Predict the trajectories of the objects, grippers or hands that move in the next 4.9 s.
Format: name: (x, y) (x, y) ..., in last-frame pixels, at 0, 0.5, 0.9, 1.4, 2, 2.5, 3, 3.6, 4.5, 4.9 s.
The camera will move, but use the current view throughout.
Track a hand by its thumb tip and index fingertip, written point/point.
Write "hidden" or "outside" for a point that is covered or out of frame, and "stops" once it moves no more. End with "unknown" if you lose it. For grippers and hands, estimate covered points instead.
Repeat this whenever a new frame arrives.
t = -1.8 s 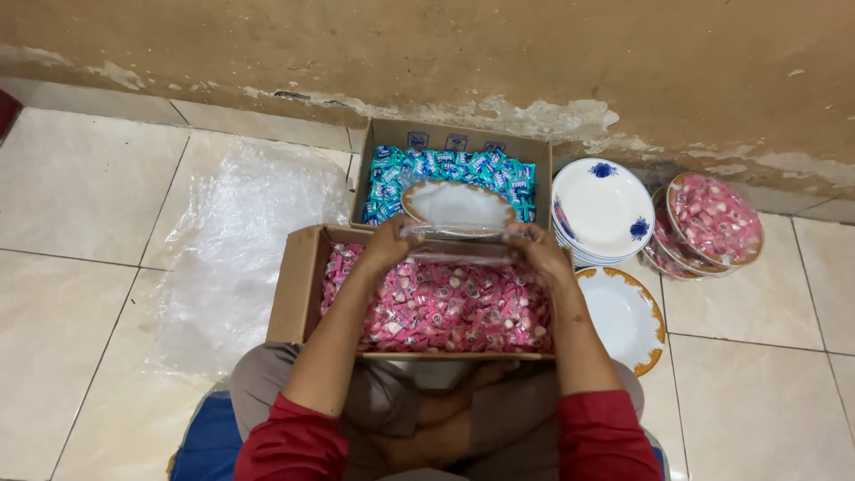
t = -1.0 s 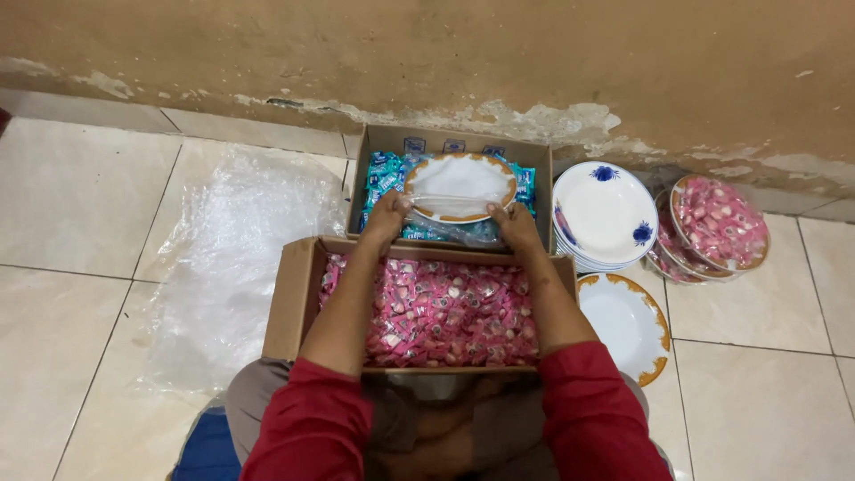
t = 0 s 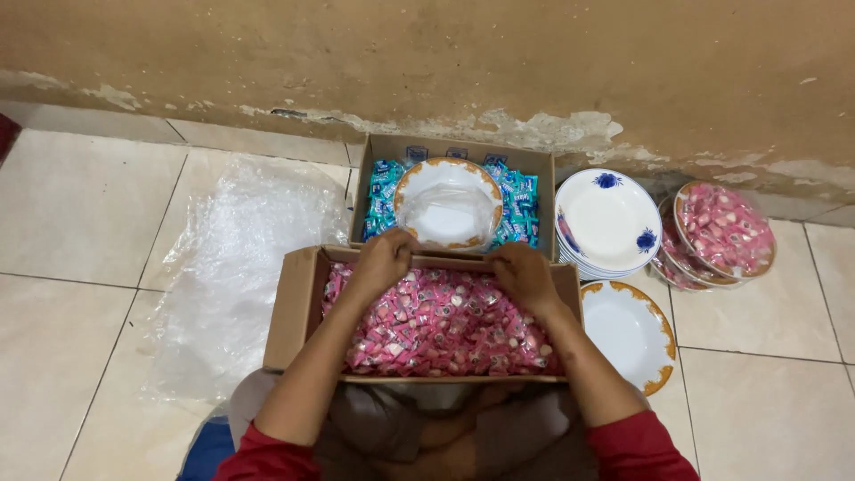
handful of pink candies: hidden (409, 296) (414, 312) (432, 315) (446, 280) (434, 241) (447, 206) stops
handful of pink candies: hidden (475, 299) (480, 303) (491, 314) (550, 302) (496, 241) hidden hidden hidden hidden
left hand: (409, 251)/(420, 255) (420, 298)/(420, 286) (402, 281)/(423, 279) (428, 307)/(431, 284) (444, 266)/(452, 243) (446, 218)/(456, 216) (424, 275)/(439, 281) (425, 266)/(430, 264) (423, 285)/(425, 264) (441, 313)/(440, 288)
right hand: (493, 263)/(485, 258) (468, 309)/(464, 289) (478, 299)/(472, 285) (517, 293)/(494, 289) (572, 306)/(558, 272) (501, 231)/(495, 223) (467, 285)/(461, 284) (472, 299)/(472, 273) (493, 266)/(467, 265) (481, 283)/(474, 277)

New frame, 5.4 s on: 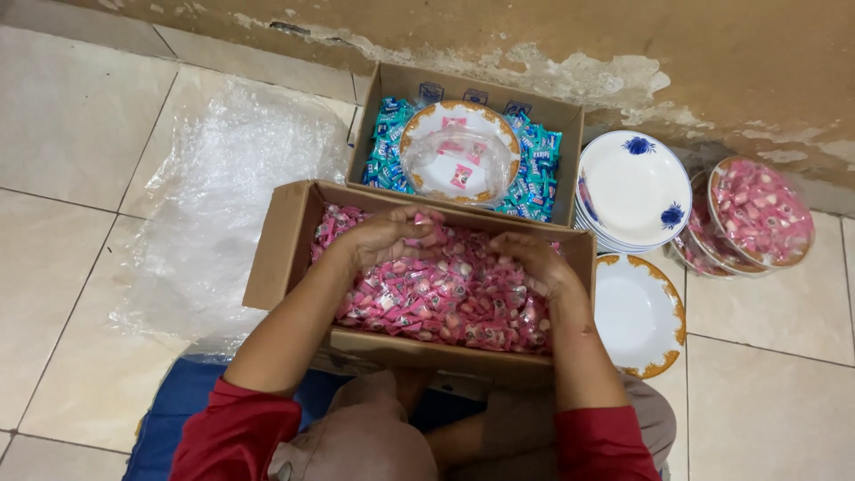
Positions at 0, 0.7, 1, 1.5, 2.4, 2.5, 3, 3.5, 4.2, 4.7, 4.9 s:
handful of pink candies: hidden hidden hidden (414, 244) (454, 176) (462, 169) hidden hidden hidden hidden hidden
handful of pink candies: hidden hidden hidden hidden hidden hidden hidden (416, 242) (415, 247) (464, 175) hidden
left hand: (432, 230)/(440, 215) (417, 175)/(429, 163) (426, 252)/(435, 241) (408, 211)/(428, 213) (461, 168)/(457, 145) (458, 169)/(457, 144) (431, 265)/(437, 251) (410, 222)/(428, 215) (414, 227)/(428, 216) (450, 184)/(458, 166) (438, 221)/(452, 218)
right hand: (494, 243)/(492, 245) (459, 178)/(459, 169) (454, 254)/(461, 258) (477, 254)/(472, 239) (513, 168)/(509, 153) (511, 162)/(523, 142) (458, 284)/(453, 265) (500, 230)/(476, 235) (494, 254)/(486, 238) (514, 170)/(524, 152) (486, 254)/(475, 246)

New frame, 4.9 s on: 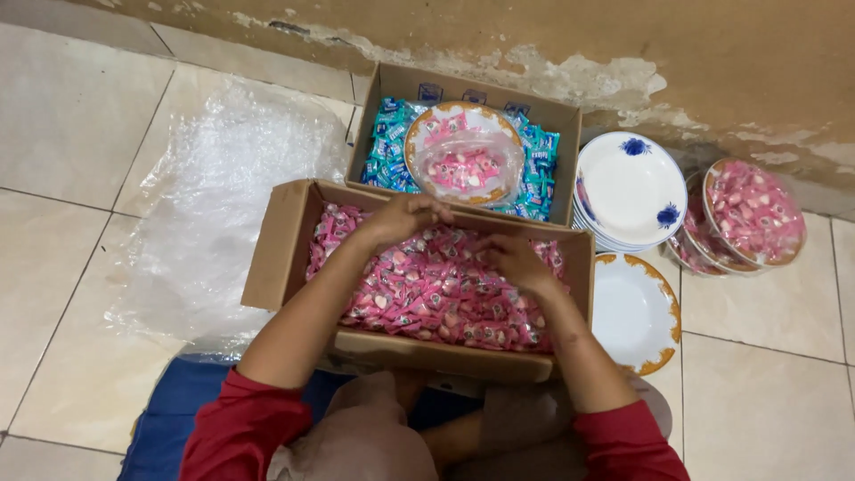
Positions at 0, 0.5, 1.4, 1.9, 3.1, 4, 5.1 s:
left hand: (437, 220)/(451, 216) (415, 257)/(422, 250) (397, 214)/(413, 223) (408, 250)/(410, 239) (437, 219)/(444, 222) (383, 207)/(410, 222) (413, 282)/(425, 251)
right hand: (484, 253)/(473, 245) (471, 259)/(467, 248) (492, 238)/(474, 228) (504, 233)/(482, 233) (502, 203)/(497, 197) (501, 229)/(486, 247) (452, 301)/(449, 271)

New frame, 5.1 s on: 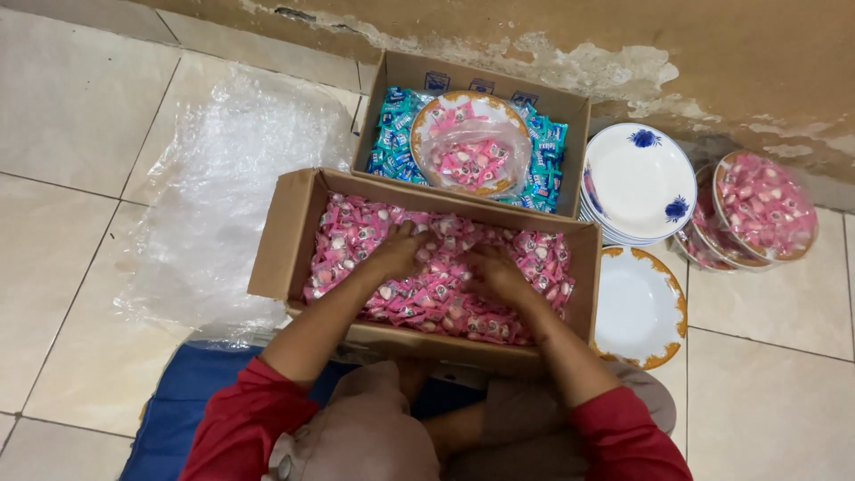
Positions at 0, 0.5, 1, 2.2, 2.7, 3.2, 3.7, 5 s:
left hand: (421, 270)/(432, 240) (410, 207)/(409, 214) (410, 216)/(408, 219) (434, 273)/(447, 246) (426, 224)/(432, 225) (431, 242)/(437, 233) (443, 161)/(449, 156) (434, 227)/(434, 214)
right hand: (460, 291)/(457, 260) (499, 232)/(494, 227) (512, 233)/(492, 224) (465, 290)/(462, 265) (488, 234)/(487, 249) (498, 259)/(488, 238) (470, 170)/(457, 159) (473, 251)/(477, 231)

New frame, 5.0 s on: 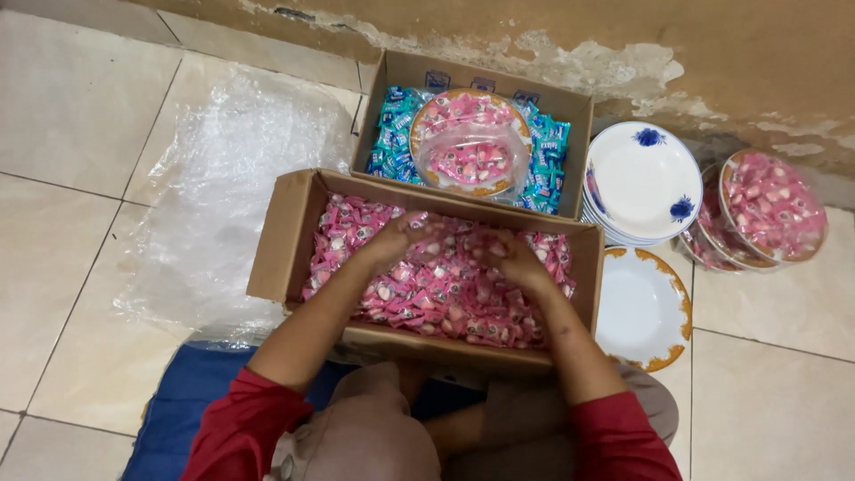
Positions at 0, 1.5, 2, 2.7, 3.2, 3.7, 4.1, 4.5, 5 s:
handful of pink candies: hidden hidden hidden (408, 236) (410, 234) (449, 185) hidden hidden hidden
left hand: (433, 229)/(432, 215) (470, 151)/(462, 128) (439, 269)/(440, 250) (403, 222)/(409, 220) (414, 216)/(421, 215) (453, 168)/(459, 171) (433, 252)/(448, 236) (423, 259)/(424, 254) (417, 230)/(415, 227)
right hand: (472, 253)/(476, 232) (508, 144)/(526, 121) (467, 264)/(467, 251) (497, 225)/(483, 223) (474, 282)/(477, 262) (509, 181)/(511, 170) (473, 257)/(468, 244) (474, 263)/(471, 253) (490, 236)/(481, 225)

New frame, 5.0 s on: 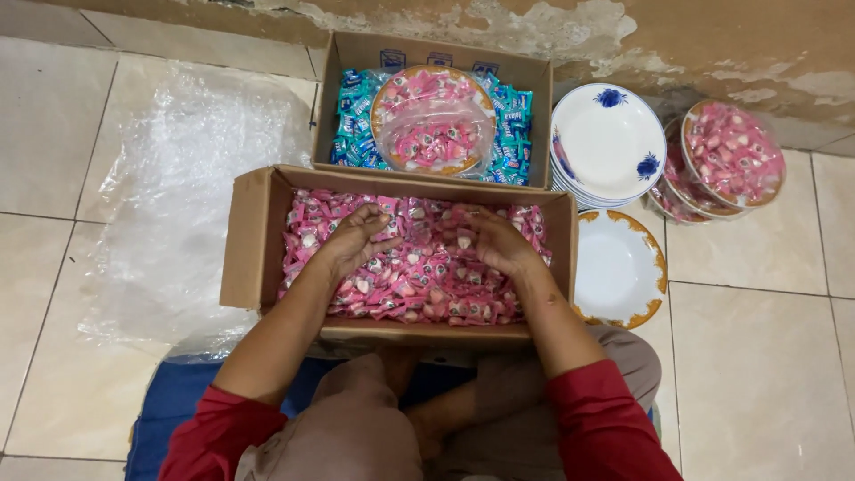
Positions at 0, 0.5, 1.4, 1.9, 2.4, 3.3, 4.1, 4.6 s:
handful of pink candies: (383, 224) (413, 186) hidden hidden hidden hidden hidden hidden
left hand: (388, 217)/(386, 214) (414, 187)/(412, 183) (403, 202)/(418, 198) (404, 248)/(419, 241) (381, 213)/(381, 205) (394, 222)/(398, 214) (399, 253)/(409, 250) (372, 195)/(393, 202)
right hand: (461, 215)/(451, 205) (484, 184)/(463, 181) (418, 152)/(412, 148) (441, 268)/(431, 238) (448, 222)/(443, 207) (466, 224)/(461, 215) (443, 257)/(433, 240) (460, 220)/(452, 217)

